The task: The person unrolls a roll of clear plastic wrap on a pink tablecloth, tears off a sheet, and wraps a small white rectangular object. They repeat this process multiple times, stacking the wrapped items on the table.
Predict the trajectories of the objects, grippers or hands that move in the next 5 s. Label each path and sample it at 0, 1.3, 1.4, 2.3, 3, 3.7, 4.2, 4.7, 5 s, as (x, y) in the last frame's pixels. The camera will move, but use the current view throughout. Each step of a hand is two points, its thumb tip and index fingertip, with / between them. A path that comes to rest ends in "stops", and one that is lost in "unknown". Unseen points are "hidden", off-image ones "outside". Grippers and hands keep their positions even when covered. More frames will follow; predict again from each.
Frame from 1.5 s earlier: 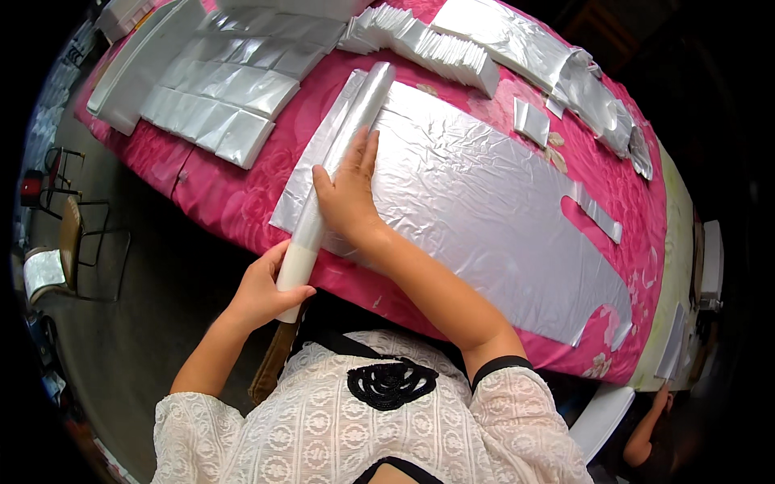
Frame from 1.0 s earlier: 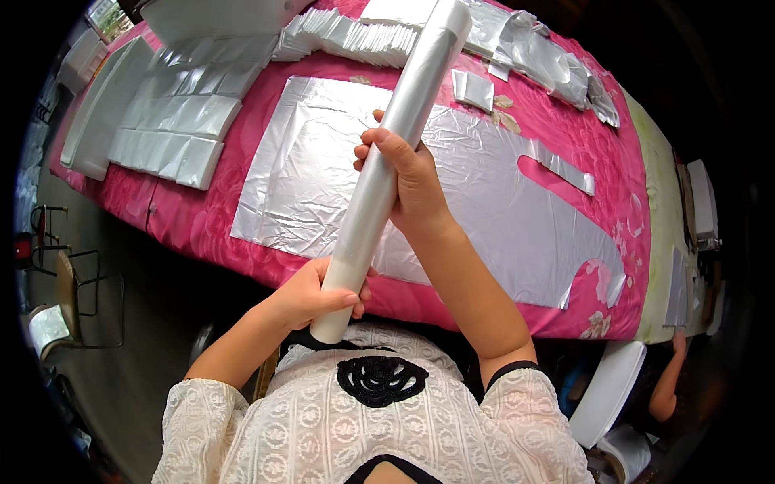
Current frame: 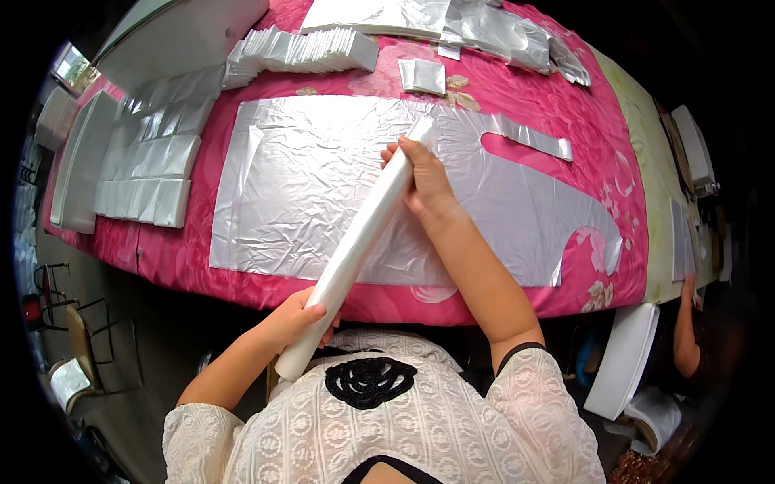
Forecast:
white plastic tube: (351, 252) (368, 279) (374, 257) (385, 216) (406, 126) stops
translucent white plastic apron: (369, 221) (427, 212) (412, 217) (400, 199) (400, 220) (400, 228) (405, 188) stops
left hand: (328, 307)/(340, 302) (294, 316)/(311, 275) (322, 285)/(337, 246) (405, 329)/(417, 288) (375, 331)/(393, 311) (372, 275)/(394, 239) (397, 254)/(392, 203) (401, 263)/(399, 217) (382, 243)/(388, 230)
right hand: (401, 140)/(399, 141) (478, 135)/(478, 139) (453, 134)/(453, 137) (419, 232)/(405, 202) (424, 252)/(398, 230) (418, 259)/(407, 243) (413, 212)/(418, 225) (415, 232)/(410, 196) (422, 221)/(412, 191)

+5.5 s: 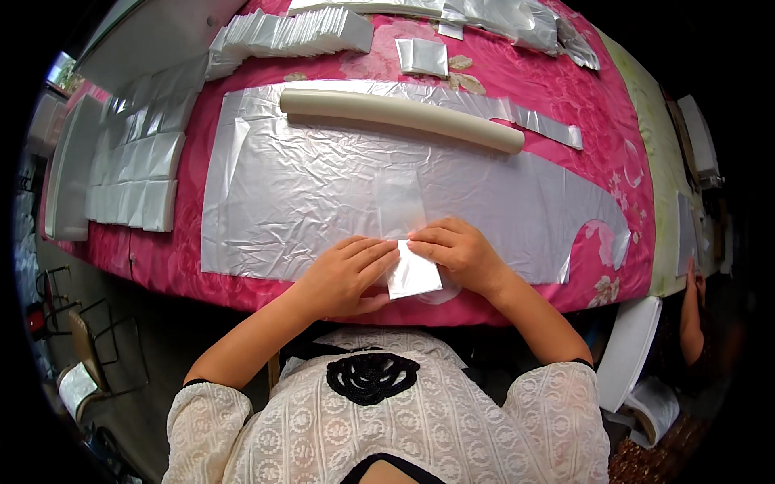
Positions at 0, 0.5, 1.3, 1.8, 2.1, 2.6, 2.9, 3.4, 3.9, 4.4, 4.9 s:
white plastic tube: (404, 113) (404, 113) (404, 113) (404, 113) (404, 113) (404, 113) (404, 113) (399, 121) (453, 208) (479, 217) (494, 220)
translucent white plastic apron: (404, 236) (397, 202) (406, 202) (397, 196) (349, 248) (337, 248) (441, 58) (447, 61) stops
translucent white plastic apron: (367, 185) (367, 185) (367, 185) (367, 185) (367, 185) (367, 185) (367, 185) (367, 185) (367, 185) (481, 205) (456, 199)
left hand: (384, 287)/(399, 254) (386, 223)/(363, 182) (429, 247)/(399, 178) (367, 324)/(379, 304) (321, 328)/(333, 327) (308, 298)/(307, 278) (318, 258)/(317, 240) (327, 260)/(330, 242) (453, 275)/(450, 209) (473, 280)/(479, 226) (471, 274)/(480, 226)
right hand: (427, 255)/(413, 244) (420, 210)/(425, 218) (417, 209)/(428, 221) (375, 209)/(376, 169) (315, 270)/(318, 221) (359, 237)/(357, 227) (449, 59)/(452, 64) (456, 154)/(469, 124) (504, 229)/(514, 197) (606, 219)/(609, 219) (560, 198)/(576, 181)

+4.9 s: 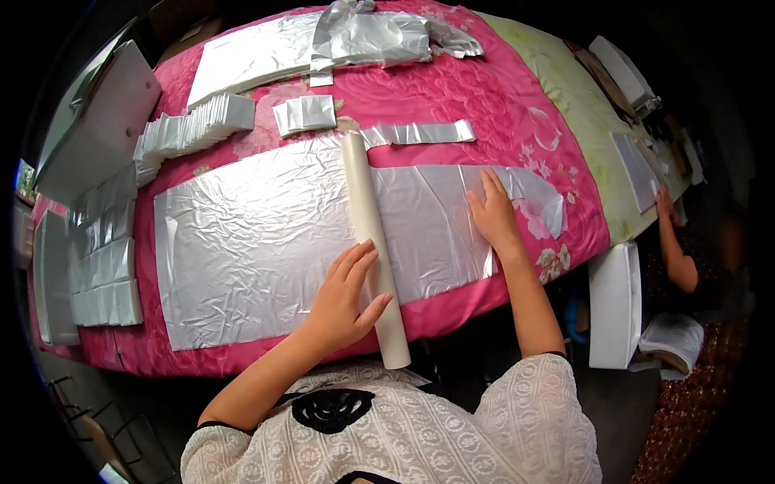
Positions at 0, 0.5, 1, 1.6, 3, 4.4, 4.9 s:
translucent white plastic apron: (345, 236) (346, 237) (326, 264) (281, 256) (270, 245) (236, 258) (275, 250)
translucent white plastic apron: hidden hidden (433, 226) (433, 226) (434, 228) (406, 216) (443, 213)
left hand: (383, 298)/(376, 252) (393, 304)/(386, 257) (299, 262)/(302, 264) (186, 267)/(188, 258) (360, 279)/(350, 233) (271, 195)/(256, 176) (261, 227)/(251, 198)
right hand: (470, 194)/(483, 171) (523, 194)/(530, 190) (354, 354)/(354, 310) (397, 353)/(416, 342) (493, 95)/(483, 91) (262, 281)/(240, 190) (536, 126)/(502, 129)

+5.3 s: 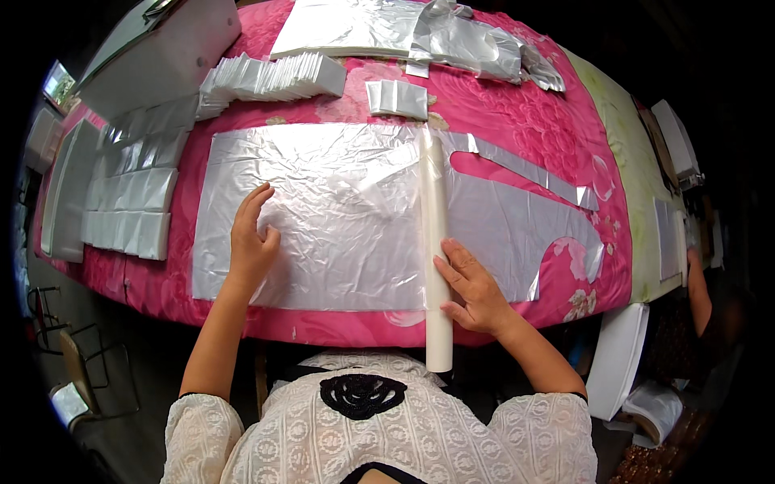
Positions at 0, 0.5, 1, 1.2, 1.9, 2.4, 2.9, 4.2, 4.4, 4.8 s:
white plastic tube: (437, 248) (282, 244) (224, 231) (218, 234) (269, 220) (293, 242) (298, 310) (329, 332) stops
translucent white plastic apron: (317, 218) (289, 208) (231, 197) (226, 191) (283, 180) (302, 204) (319, 279) (342, 297) stops
left hand: (265, 228)/(272, 190) (234, 294)/(231, 259) (245, 330)/(202, 300) (243, 335)/(208, 304) (287, 348)/(302, 321) (295, 305)/(305, 301) (291, 353)/(306, 349) (305, 376)/(315, 369) (302, 374)/(315, 368) (289, 348)/(311, 359)
right hand: (442, 299)/(440, 255) (276, 313)/(256, 281) (197, 259)/(185, 231) (204, 242)/(205, 192) (243, 223)/(245, 197) (268, 242)/(282, 223) (344, 239)/(329, 206) (362, 237)/(347, 236) (359, 226)/(350, 227) (387, 234)/(385, 231)

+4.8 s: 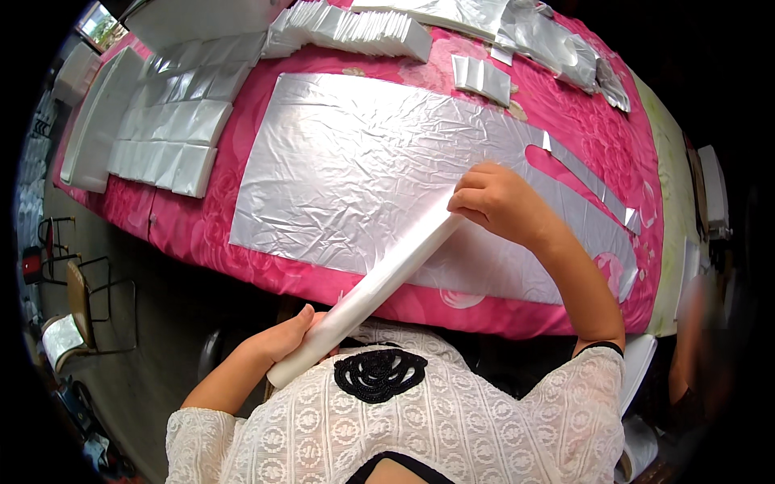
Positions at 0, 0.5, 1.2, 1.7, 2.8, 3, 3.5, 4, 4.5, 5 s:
white plastic tube: (369, 296) (373, 288) (356, 307) (423, 247) (460, 132) (470, 114) (465, 131) stops
translucent white plastic apron: (394, 264) (401, 257) (496, 197) (443, 214) (440, 213) (440, 213) (438, 223) (439, 227) (446, 188) (444, 186)
left hand: (326, 312)/(344, 326) (336, 352)/(345, 331) (291, 369)/(304, 353) (384, 261)/(401, 224) (423, 341)/(450, 298) (421, 329)/(451, 302) (408, 320)/(417, 308) (410, 261)/(434, 228) (438, 262)/(443, 209) (422, 238)/(433, 213)
right hand: (459, 211)/(458, 207) (489, 186)/(483, 189) (560, 142)/(558, 147) (482, 127)/(481, 132) (476, 154)/(471, 127) (486, 129)/(484, 102) (455, 265)/(439, 242) (455, 250)/(449, 236) (454, 215)/(459, 223) (458, 225)/(453, 189)

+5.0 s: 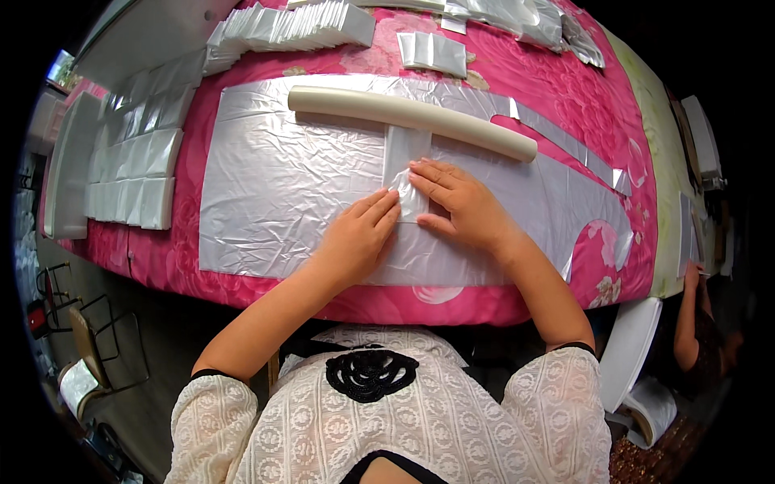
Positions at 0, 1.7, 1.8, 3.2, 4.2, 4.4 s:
white plastic tube: (415, 115) (415, 115) (415, 115) (415, 115) (410, 200) (426, 200)
translucent white plastic apron: (407, 174) (406, 202) (405, 201) (393, 127) (460, 57) (460, 57)
translucent white plastic apron: (371, 179) (371, 179) (371, 179) (371, 179) (371, 179) (469, 193)
left hand: (390, 234)/(398, 206) (429, 252)/(398, 178) (429, 254)/(397, 178) (311, 300)/(304, 275) (415, 253)/(413, 196) (437, 254)/(435, 192)
right hand: (426, 214)/(414, 177) (415, 207)/(426, 221) (415, 208)/(427, 221) (416, 136)/(414, 130) (493, 209)/(515, 179) (565, 160)/(589, 158)

